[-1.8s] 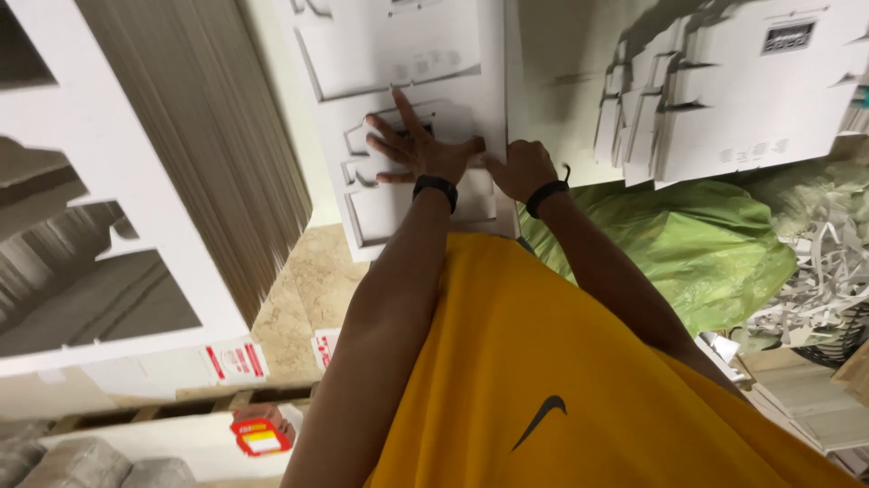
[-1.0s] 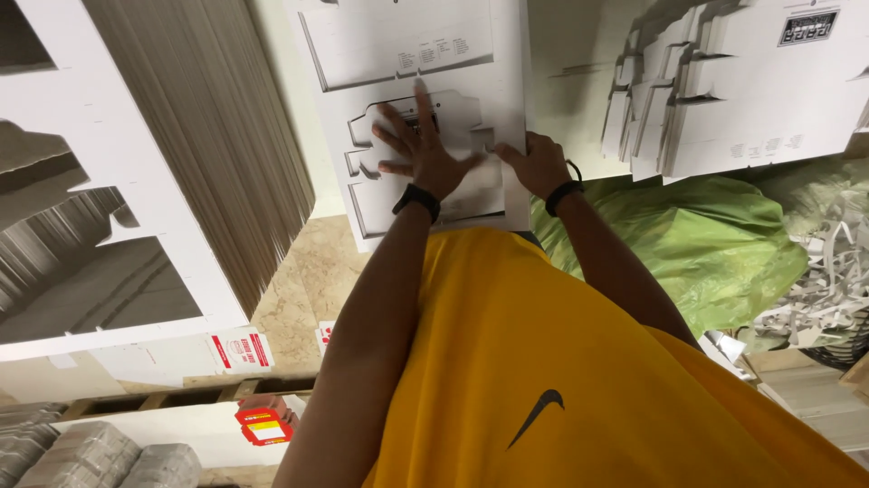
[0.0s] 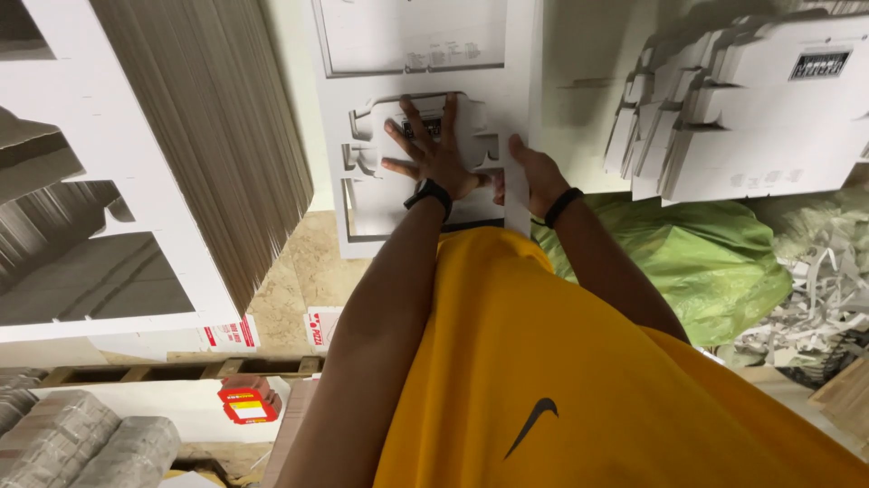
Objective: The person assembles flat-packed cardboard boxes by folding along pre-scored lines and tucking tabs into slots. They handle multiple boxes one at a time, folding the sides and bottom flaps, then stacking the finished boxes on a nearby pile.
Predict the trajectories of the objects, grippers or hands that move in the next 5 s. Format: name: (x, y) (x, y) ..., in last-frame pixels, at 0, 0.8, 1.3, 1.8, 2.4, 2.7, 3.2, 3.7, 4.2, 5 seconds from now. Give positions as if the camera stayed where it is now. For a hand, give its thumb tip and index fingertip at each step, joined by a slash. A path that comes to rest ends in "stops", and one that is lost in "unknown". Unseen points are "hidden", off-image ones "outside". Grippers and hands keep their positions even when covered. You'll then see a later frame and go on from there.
white die-cut cardboard frames: (424, 84) (422, 89) (423, 86) (419, 86) (424, 88) (429, 95) (434, 85) (437, 88) (447, 74) outside
left hand: (488, 185)/(452, 98) (486, 182)/(448, 98) (490, 181)/(450, 96) (455, 158)/(430, 121) (367, 116)/(347, 82) (366, 125)/(340, 80) (358, 114)/(337, 77) (358, 122)/(338, 85) (384, 107)/(368, 105) (396, 75)/(391, 22)
right hand: (507, 136)/(496, 160) (501, 95)/(502, 120) (504, 89)/(498, 118) (495, 103)/(494, 108) (501, 125)/(503, 130) (509, 121)/(513, 128) (522, 115)/(514, 125) (524, 110)/(520, 112) (540, 93)/(549, 90) (449, 156)/(421, 121)

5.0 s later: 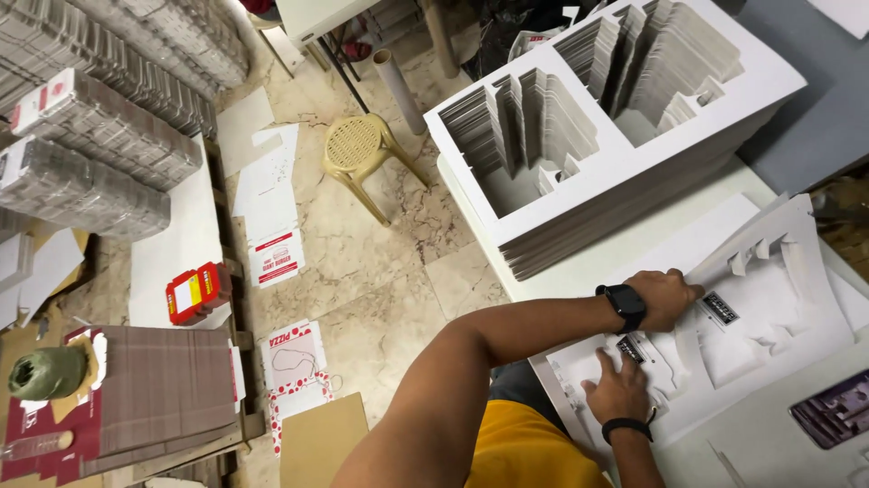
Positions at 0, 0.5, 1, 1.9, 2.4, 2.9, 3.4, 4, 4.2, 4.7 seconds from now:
white die-cut cardboard frames: (733, 309) (827, 342) outside (786, 235) (625, 56) (587, 60) (586, 89) (595, 122) (583, 104) (585, 90)
left hand: (669, 309)/(693, 297) (741, 376)/(788, 368) (779, 393)/(854, 378) (643, 196)/(701, 146) unknown
right hand: (586, 384)/(602, 350) (631, 404)/(634, 406) outside (780, 371)/(862, 351) (656, 156)/(715, 133) (609, 148)/(659, 145) (596, 155)/(651, 167) (597, 196)/(638, 212) (590, 175)/(634, 188) (596, 164)/(642, 172)

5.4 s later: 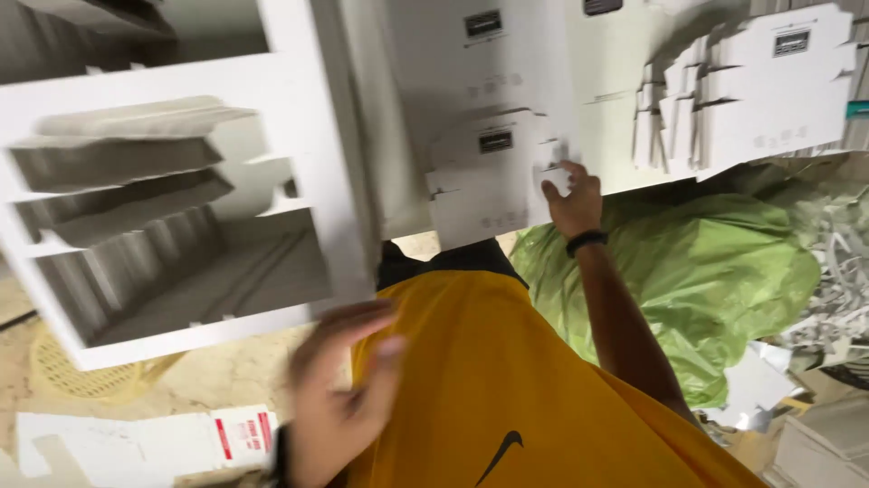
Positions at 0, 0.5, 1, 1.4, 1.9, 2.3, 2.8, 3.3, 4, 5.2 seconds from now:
bunch of flat white box blanks: (498, 174) (488, 166) (612, 123) (840, 74) (795, 75) stops
left hand: (379, 338)/(371, 312) (455, 224)/(425, 226) (577, 193)/(552, 191) (745, 156)/(723, 145) (728, 156)/(713, 102) (724, 144)/(711, 99) (736, 161)/(721, 156) (549, 144)/(546, 118) (445, 213)/(416, 200) (479, 172)/(468, 152)
right hand: (545, 180)/(561, 161) (543, 193)/(556, 173) (661, 163)/(670, 146) outside (847, 73)/outside (844, 75)/(862, 49) (839, 79)/(835, 97) outside (566, 166)/(566, 147) (559, 185)/(566, 170)

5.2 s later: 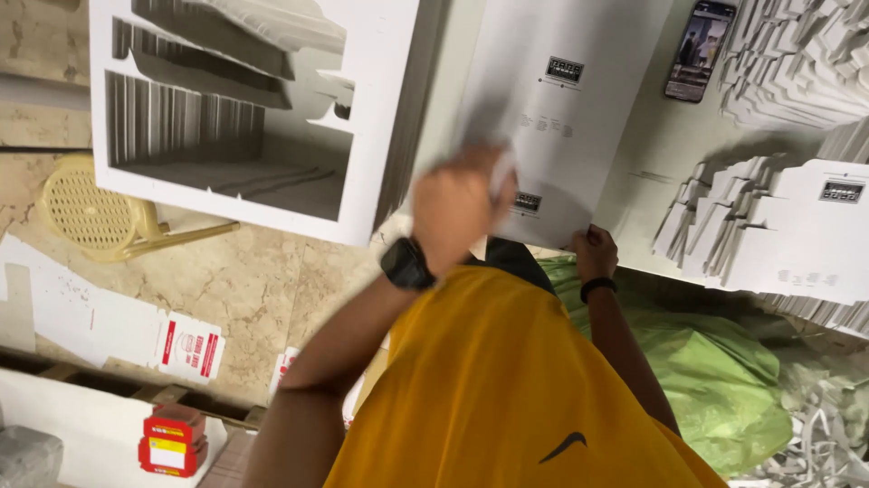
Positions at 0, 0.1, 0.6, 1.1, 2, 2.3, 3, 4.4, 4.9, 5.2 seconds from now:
left hand: (506, 177)/(504, 156) (483, 92)/(475, 76) (560, 30)/outside outside (447, 224)/(432, 198) (456, 227)/(437, 204) (454, 217)/(436, 208) (451, 207)/(433, 202) (460, 213)/(449, 203) (456, 212)/(444, 202)

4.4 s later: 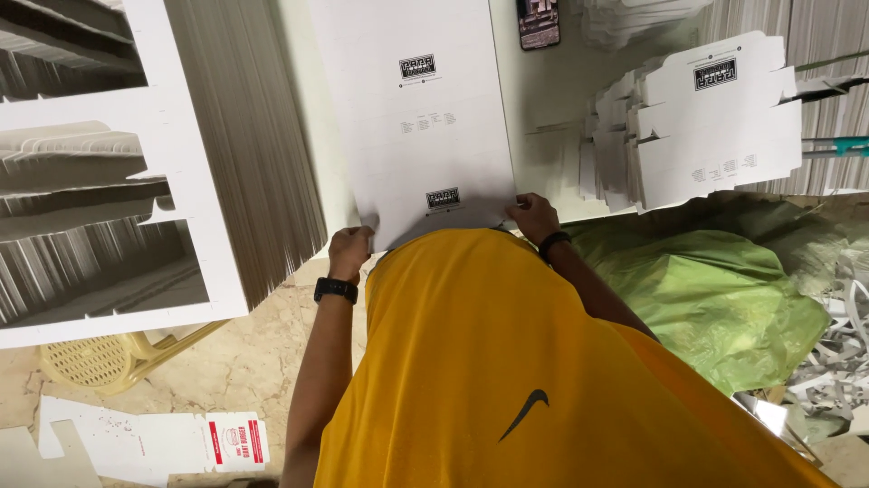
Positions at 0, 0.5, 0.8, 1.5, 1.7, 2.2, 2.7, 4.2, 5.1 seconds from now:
left hand: (372, 232)/(359, 232) (377, 235)/(369, 229) (373, 235)/(365, 229) (382, 234)/(369, 232) (382, 233)/(369, 234) (384, 231)/(369, 234) (383, 231)/(368, 236) (384, 220)/(367, 223) (389, 205)/(363, 210)
right hand: (504, 212)/(515, 202) (503, 214)/(514, 202) (503, 216)/(513, 203) (503, 214)/(514, 202) (503, 212)/(514, 203) (503, 215)/(512, 204) (500, 219)/(513, 205) (495, 185)/(502, 182) (498, 183)/(513, 173)

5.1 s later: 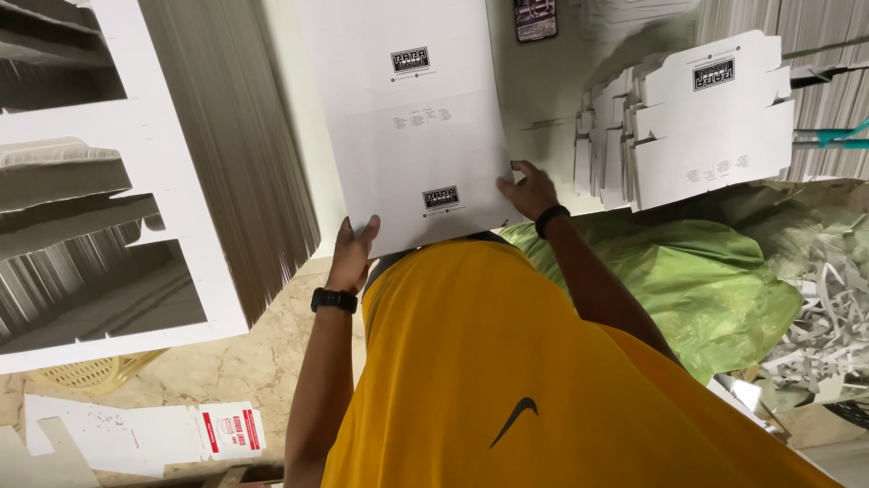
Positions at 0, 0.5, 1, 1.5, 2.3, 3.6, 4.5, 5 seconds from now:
bunch of large printed cardboard sheets: (411, 69) (413, 49) (451, 120) (469, 204) (462, 193) (472, 153) (588, 193) (496, 196)
left hand: (384, 206)/(357, 209) (379, 222)/(367, 217) (357, 156)/(171, 126) (350, 165)/(296, 123) (337, 145)/(254, 85) (363, 138)/(244, 111) (486, 237)/(454, 225) (450, 197)/(456, 206)
right hand: (494, 178)/(508, 167) (494, 158)/(499, 138) (669, 282)/(642, 253) (662, 333)/(639, 287) (699, 283)/(658, 255) (509, 180)/(545, 173) (684, 223)/(717, 184) (671, 240)/(705, 250)

